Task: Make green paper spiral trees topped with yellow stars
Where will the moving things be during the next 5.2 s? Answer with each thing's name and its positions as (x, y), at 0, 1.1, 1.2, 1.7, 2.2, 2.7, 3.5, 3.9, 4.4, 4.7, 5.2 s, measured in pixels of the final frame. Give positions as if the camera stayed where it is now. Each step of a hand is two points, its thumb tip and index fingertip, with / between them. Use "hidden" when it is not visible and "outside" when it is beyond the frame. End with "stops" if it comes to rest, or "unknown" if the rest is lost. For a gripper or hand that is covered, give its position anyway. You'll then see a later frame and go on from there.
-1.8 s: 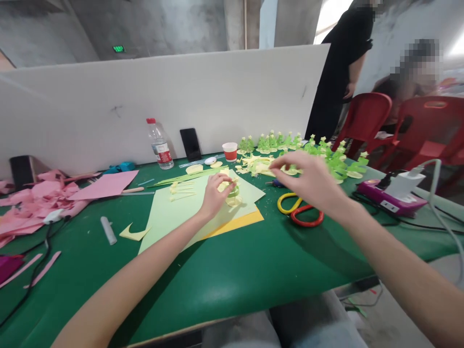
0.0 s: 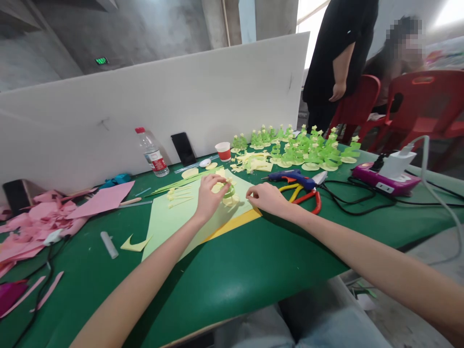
green paper spiral tree with yellow star: (229, 192) (229, 192) (229, 192) (226, 187) (216, 195) (216, 196) (216, 196) (216, 194) (213, 194) (218, 193) (218, 194)
left hand: (229, 184)/(228, 185) (229, 182)/(228, 184) (229, 181)/(228, 184) (226, 176)/(222, 179) (217, 185)/(211, 188) (220, 189)/(212, 192) (218, 190)/(211, 191) (218, 192)/(212, 192) (213, 185)/(209, 191) (212, 184)/(211, 190) (217, 188)/(212, 188)

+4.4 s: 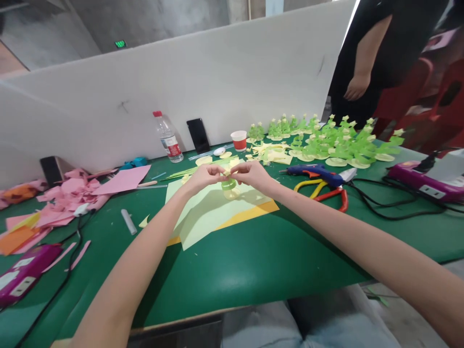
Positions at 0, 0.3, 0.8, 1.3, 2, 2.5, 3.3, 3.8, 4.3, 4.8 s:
green paper spiral tree with yellow star: (228, 183) (233, 182) stops
left hand: (229, 173)/(224, 179) (228, 172)/(226, 178) (234, 177)/(227, 176) (225, 186)/(221, 196) (234, 207)/(237, 200) (231, 206)/(235, 197) (229, 205)/(235, 198) (232, 209)/(239, 202) (232, 209)/(238, 202) (227, 203)/(234, 201)
right hand: (227, 174)/(229, 177) (226, 175)/(228, 178) (228, 174)/(231, 178) (238, 175)/(240, 179) (240, 174)/(242, 179) (235, 176)/(238, 180) (245, 198)/(244, 197) (245, 200)/(245, 200) (247, 202)/(245, 201) (248, 197)/(247, 196)

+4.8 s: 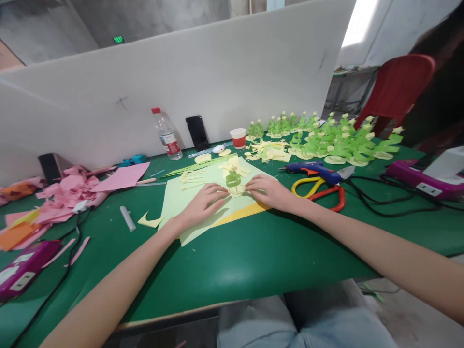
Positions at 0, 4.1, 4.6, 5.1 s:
yellow stick with star tip: (193, 187) (193, 187) (191, 185) (242, 200)
left hand: (225, 200)/(232, 199) (212, 190)/(223, 191) (187, 182)/(189, 186) (235, 198)/(234, 199)
right hand: (246, 194)/(245, 193) (253, 141)/(263, 153) unknown

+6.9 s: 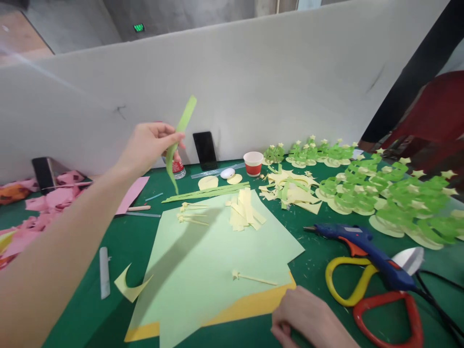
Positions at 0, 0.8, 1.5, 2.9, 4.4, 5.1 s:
long green paper strip: (175, 142) (318, 275) (306, 304) (331, 285) (329, 288) (319, 305)
left hand: (185, 136)/(184, 144) outside (264, 250)/(265, 248) (258, 247)/(267, 257) (262, 252)/(268, 259) (274, 269)/(251, 273)
right hand: (279, 302)/(276, 319) (302, 200)/(306, 225) (273, 281)/(295, 311) (263, 259)/(266, 275) (265, 263)/(268, 279) (261, 267)/(262, 281)

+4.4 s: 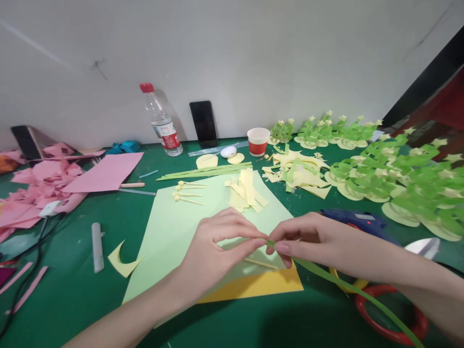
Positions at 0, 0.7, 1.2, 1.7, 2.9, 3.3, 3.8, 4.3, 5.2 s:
long green paper strip: (347, 285) (331, 304) (383, 328) (349, 298) (364, 313) (359, 307) (356, 311) (379, 324) (343, 321)
left hand: (264, 239)/(271, 247) (277, 258)/(251, 262) (274, 259)/(254, 273) (268, 252)/(280, 258) (272, 257)/(251, 272) (273, 256)/(275, 263) (282, 267)/(263, 282) (282, 266)/(266, 276) (274, 261)/(255, 275)
right hand: (267, 251)/(269, 267) (263, 256)/(262, 269) (255, 269)/(258, 274) (258, 270)/(259, 265) (257, 279)/(254, 276) (261, 268)/(264, 268) (261, 290)/(263, 282) (259, 277)/(262, 278) (256, 275)/(256, 276)

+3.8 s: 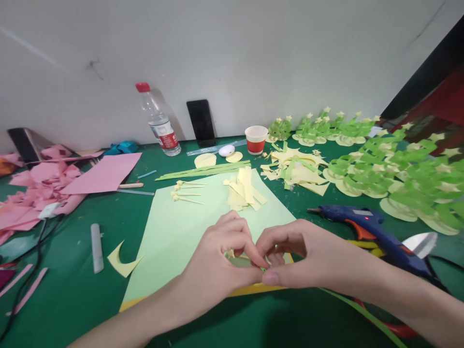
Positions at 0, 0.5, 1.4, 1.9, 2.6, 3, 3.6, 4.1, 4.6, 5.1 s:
long green paper strip: (352, 304) (374, 317) (339, 315) (344, 316) (331, 305) (327, 285) (280, 308) (289, 322) (330, 310) (351, 330)
left hand: (280, 264)/(260, 279) (279, 262)/(263, 273) (271, 257)/(253, 272) (262, 263)/(256, 276) (267, 260)/(279, 276) (262, 248)/(271, 247) (247, 239)/(261, 247) (248, 246)/(264, 256) (261, 252)/(260, 270) (279, 289)/(265, 300)
right hand: (258, 286)/(260, 278) (256, 274)/(260, 274) (253, 272)/(254, 272) (260, 286)/(257, 278) (261, 273)/(260, 275) (259, 263)/(256, 258) (255, 247)/(243, 248) (251, 286)/(238, 267) (253, 271)/(256, 273) (254, 300)/(266, 296)

